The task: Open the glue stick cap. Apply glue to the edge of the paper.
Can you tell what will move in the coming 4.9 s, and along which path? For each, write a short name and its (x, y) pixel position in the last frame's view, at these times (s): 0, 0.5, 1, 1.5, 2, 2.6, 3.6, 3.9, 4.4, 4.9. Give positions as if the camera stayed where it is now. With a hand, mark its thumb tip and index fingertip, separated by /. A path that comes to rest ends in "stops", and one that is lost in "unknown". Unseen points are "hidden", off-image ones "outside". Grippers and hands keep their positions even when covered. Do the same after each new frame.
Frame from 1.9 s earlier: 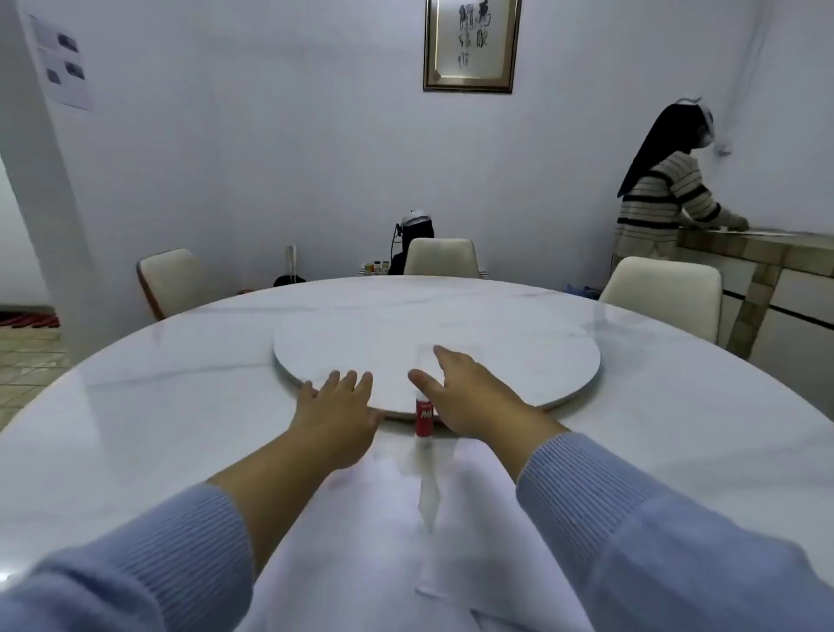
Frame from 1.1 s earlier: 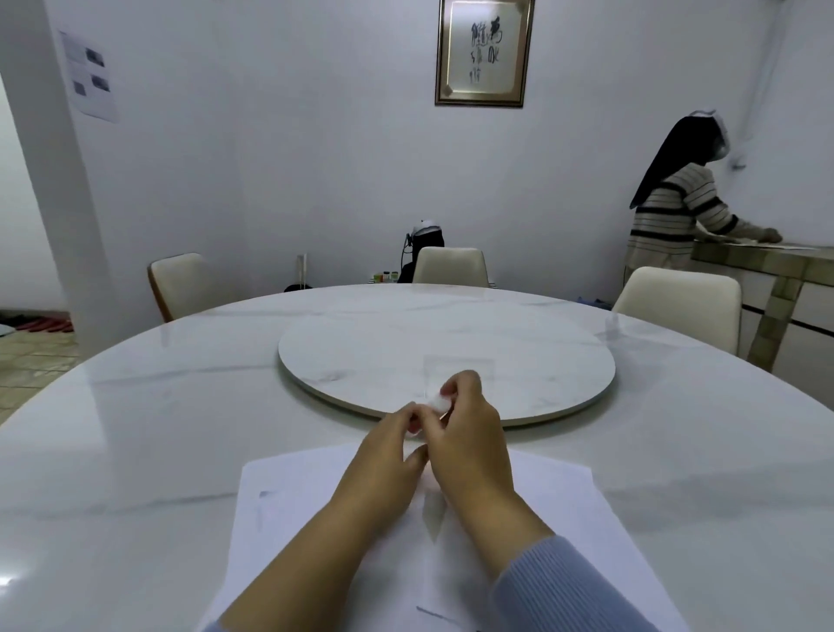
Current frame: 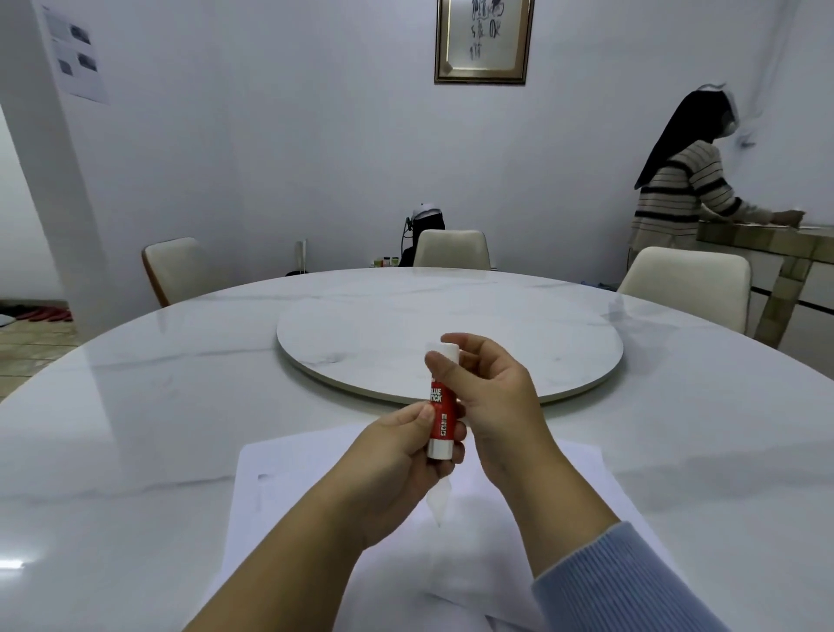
red and white glue stick: (442, 407) (441, 406) (392, 374) (393, 379) (401, 377) (403, 381) (412, 389) (410, 388) (415, 389) (507, 407)
white glue stick cap: (443, 353) (446, 349) hidden hidden hidden hidden hidden hidden hidden (430, 427)
white paper sheet: (358, 554) (358, 554) (358, 554) (358, 554) (358, 554) (358, 554) (358, 554) (358, 554) (358, 554) (356, 581)
left hand: (433, 405)/(471, 413) (434, 403)/(469, 415) (386, 377)/(413, 371) (393, 381)/(410, 376) (407, 371)/(421, 371) (406, 375)/(416, 367) (411, 379)/(426, 376) (414, 381)/(430, 377) (420, 385)/(429, 379) (393, 511)/(370, 458)
right hand: (430, 348)/(435, 336) (449, 342)/(447, 328) (440, 383)/(445, 372) (435, 405)/(442, 395) (394, 414)/(421, 407) (416, 427)/(402, 425) (446, 400)/(420, 491) (443, 405)/(415, 468) (451, 406)/(406, 447) (524, 411)/(520, 417)

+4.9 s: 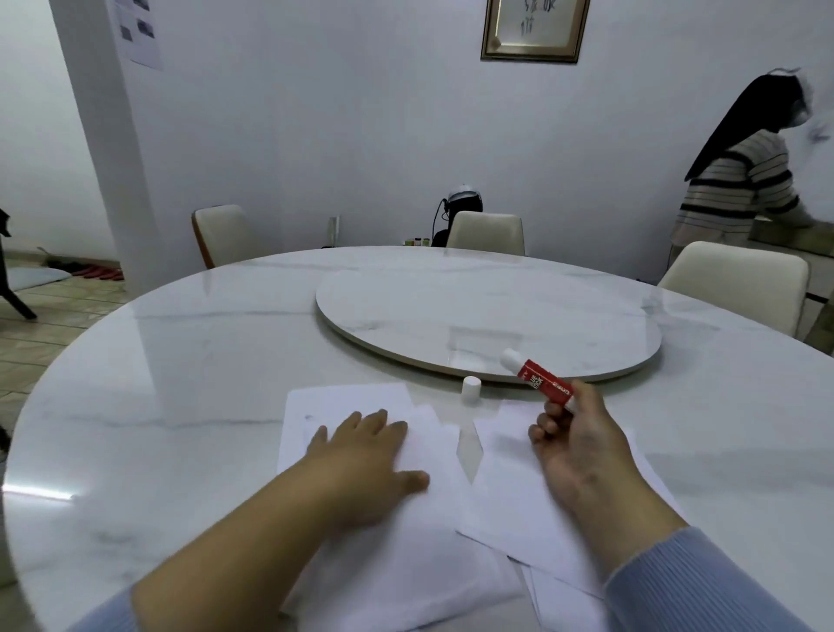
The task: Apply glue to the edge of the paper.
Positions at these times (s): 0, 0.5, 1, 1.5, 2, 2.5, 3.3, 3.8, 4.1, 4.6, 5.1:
red and white glue stick: (542, 381) (457, 369) (424, 403) (461, 498) (517, 389) (440, 426) (519, 406) (432, 420) (422, 438) (447, 581) (512, 387)
white paper sheet: (391, 521) (363, 500) (360, 501) (360, 501) (342, 491) (312, 496) (351, 534) (336, 538) (339, 542) (339, 542) (322, 519)
white paper sheet: hidden (233, 502) (224, 496) (224, 496) (224, 496) (224, 496) (224, 496) (224, 496) (224, 496) (224, 496) (394, 432)
left hand: (426, 466)/(404, 418) (402, 431)/(396, 392) (389, 432)/(392, 392) (396, 434)/(393, 395) (377, 491)/(417, 442) (412, 471)/(413, 418) (411, 507)/(461, 462) (390, 474)/(390, 417) (380, 470)/(388, 420) (377, 469)/(388, 422) (400, 477)/(396, 420)
right hand: (559, 386)/(555, 390) (459, 345)/(465, 369) (413, 388)/(423, 400) (451, 459)/(463, 486) (534, 365)/(531, 391) (431, 425)/(425, 414) (538, 387)/(515, 402) (431, 431)/(413, 409) (414, 441)/(401, 427) (442, 574)/(422, 586) (522, 372)/(504, 375)

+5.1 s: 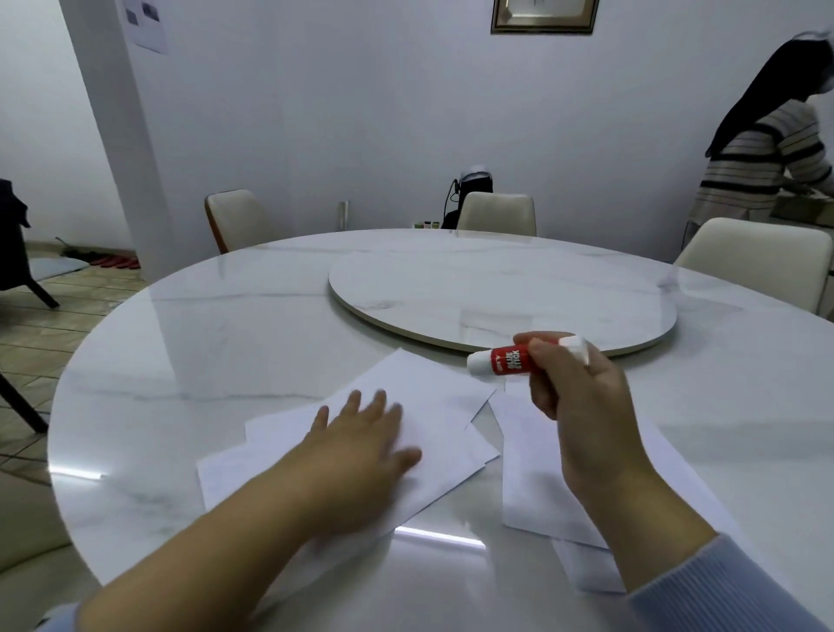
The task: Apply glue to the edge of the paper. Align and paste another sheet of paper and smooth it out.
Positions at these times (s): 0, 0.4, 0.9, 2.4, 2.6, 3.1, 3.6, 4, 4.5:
red and white glue stick: (525, 357) (464, 393) (482, 469) (468, 338) stops
white paper sheet: (341, 485) (340, 484) (340, 484) (336, 494) (334, 496) (392, 488) (382, 517) stops
white paper sheet: (599, 469) (599, 469) (599, 469) (599, 469) (599, 465) (664, 470) (521, 317) (379, 399) (389, 464)
left hand: (415, 447)/(410, 394) (431, 481)/(425, 413) (417, 463)/(424, 408) (425, 475)/(428, 409) (427, 475)/(428, 411) (478, 477)/(478, 412) (347, 394)/(396, 366) (327, 422)/(332, 392) (303, 479)/(310, 460)
right hand: (535, 344)/(517, 346) (454, 391)/(446, 381) (472, 440)/(464, 466) (482, 318)/(512, 307) (578, 455)/(570, 397) (635, 451)/(613, 395) (550, 293)/(525, 250) (465, 412)/(538, 294) (467, 494)/(467, 458)

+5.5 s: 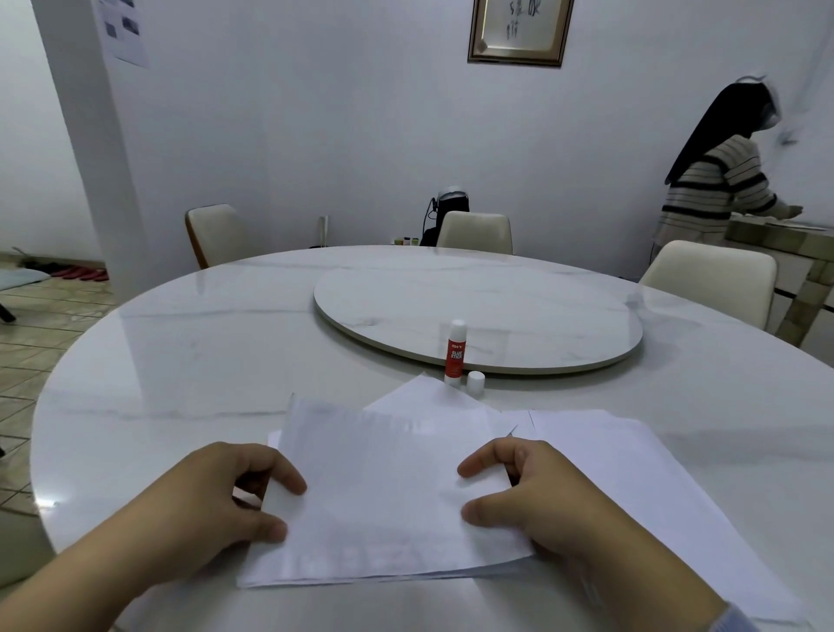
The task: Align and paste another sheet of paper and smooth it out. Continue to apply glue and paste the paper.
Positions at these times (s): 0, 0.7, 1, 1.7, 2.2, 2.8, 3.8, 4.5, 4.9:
red and white glue stick: (455, 354) (455, 354) (455, 354) (455, 354) (455, 354) (455, 354) (455, 354) (455, 354) (456, 331)
white paper sheet: (404, 576) hidden hidden hidden hidden hidden (569, 309) (547, 353) (547, 353)
white paper sheet: (388, 495) (386, 497) (386, 496) (393, 503) (393, 503) (393, 503) (570, 307) (547, 352) (547, 352)
white paper sheet: (427, 400) (427, 400) (427, 400) (427, 400) (427, 400) (427, 400) (402, 449) (377, 452) (369, 453)
left hand: (282, 545)/(306, 496) (276, 554)/(306, 503) (276, 549)/(308, 498) (365, 426)/(362, 398) (372, 466)/(350, 412) (362, 462)/(298, 414) (388, 459)/(388, 418) (362, 449)/(341, 471) (367, 458)/(375, 426)
right hand: (463, 516)/(455, 479) (463, 523)/(455, 483) (462, 524)/(455, 487) (454, 417)/(449, 388) (421, 462)/(435, 416) (429, 455)/(464, 403) (587, 348)/(590, 315) (438, 352)/(476, 342) (447, 335)/(453, 336)

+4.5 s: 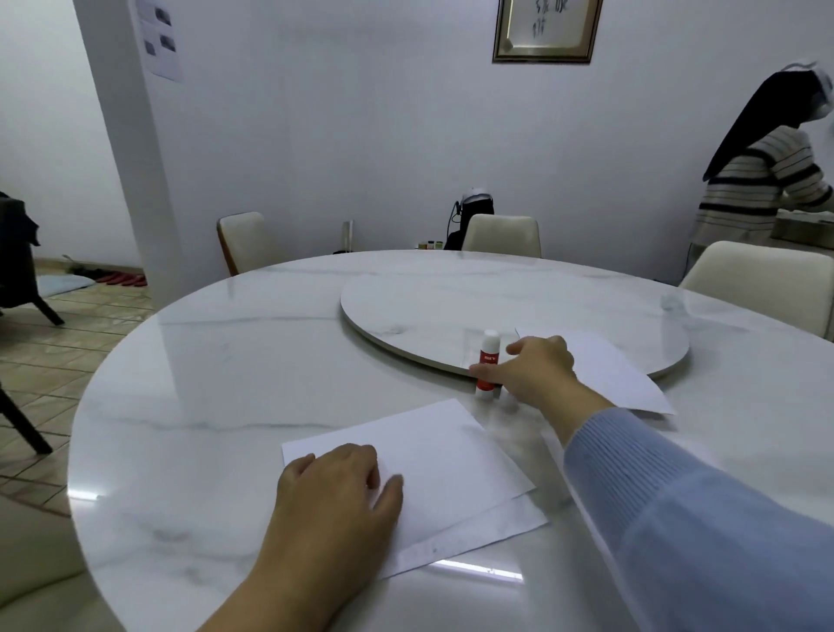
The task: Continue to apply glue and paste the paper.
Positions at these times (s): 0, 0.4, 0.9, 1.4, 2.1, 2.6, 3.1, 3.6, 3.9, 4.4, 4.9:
red and white glue stick: (487, 365) (489, 342) (521, 393) (506, 457) (581, 375) (489, 412) (524, 497) (579, 384) (551, 392) (499, 423) (556, 484)
white paper sheet: (410, 476) (402, 474) (379, 492) (381, 493) (410, 512) (419, 534) (414, 535) (401, 530) (406, 501) (418, 494) (416, 491)
white paper sheet: (456, 534) (456, 534) (456, 534) (456, 534) (301, 496) (314, 468) (308, 460) (317, 456) (400, 589) (405, 581) (405, 581)
left hand: (393, 469)/(372, 493) (398, 478)/(406, 443) (456, 456)/(452, 414) (455, 458)/(453, 415) (435, 460)/(397, 412) (449, 468)/(443, 415) (436, 456)/(442, 414) (439, 448)/(439, 400) (455, 465)/(459, 419) (472, 490)/(461, 427) (469, 495)/(466, 432)
right hand: (470, 363)/(509, 353) (480, 346)/(486, 347) (510, 385)/(509, 380) (495, 450)/(491, 451) (571, 356)/(566, 354) (473, 414)/(471, 406) (523, 494)/(496, 487) (584, 374)/(560, 373) (549, 378)/(535, 376) (484, 419)/(482, 425) (534, 457)/(527, 472)

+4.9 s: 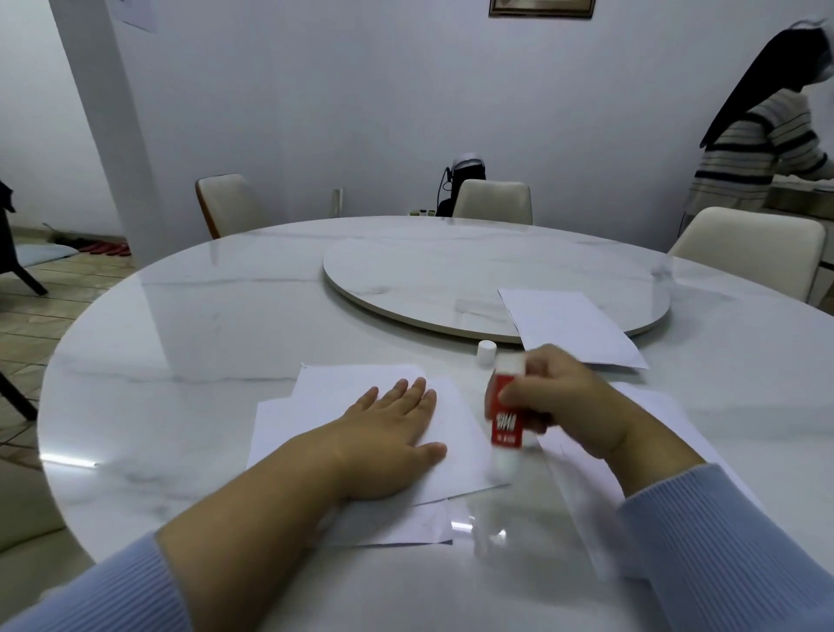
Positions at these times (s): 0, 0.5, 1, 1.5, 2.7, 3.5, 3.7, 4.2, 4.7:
red and white glue stick: (508, 414) (519, 332) (450, 370) (523, 482) (507, 330) stops
white paper sheet: (388, 439) (419, 478) (418, 479) (417, 480) (399, 490) (429, 473) stops
white paper sheet: (639, 463) (639, 463) (639, 463) (639, 463) (639, 463) (715, 488) (774, 332) (442, 357) (414, 444)
white paper sheet: (375, 521) (380, 381) (366, 388) (366, 388) (341, 405) (367, 552) stops
left hand: (439, 442)/(440, 384) (438, 437)/(451, 386) (442, 445)/(434, 383) (440, 442)/(430, 383) (452, 469)/(404, 402) (438, 392)/(421, 364) (371, 340)/(413, 382) (342, 407)/(365, 379) (321, 447)/(339, 429)
right hand: (498, 400)/(492, 416) (518, 328)/(508, 321) (437, 378)/(431, 365) (521, 472)/(509, 484) (493, 343)/(524, 315) (674, 447)/(666, 414) (729, 393)/(688, 335) (517, 378)/(572, 288) (500, 463)/(508, 435)

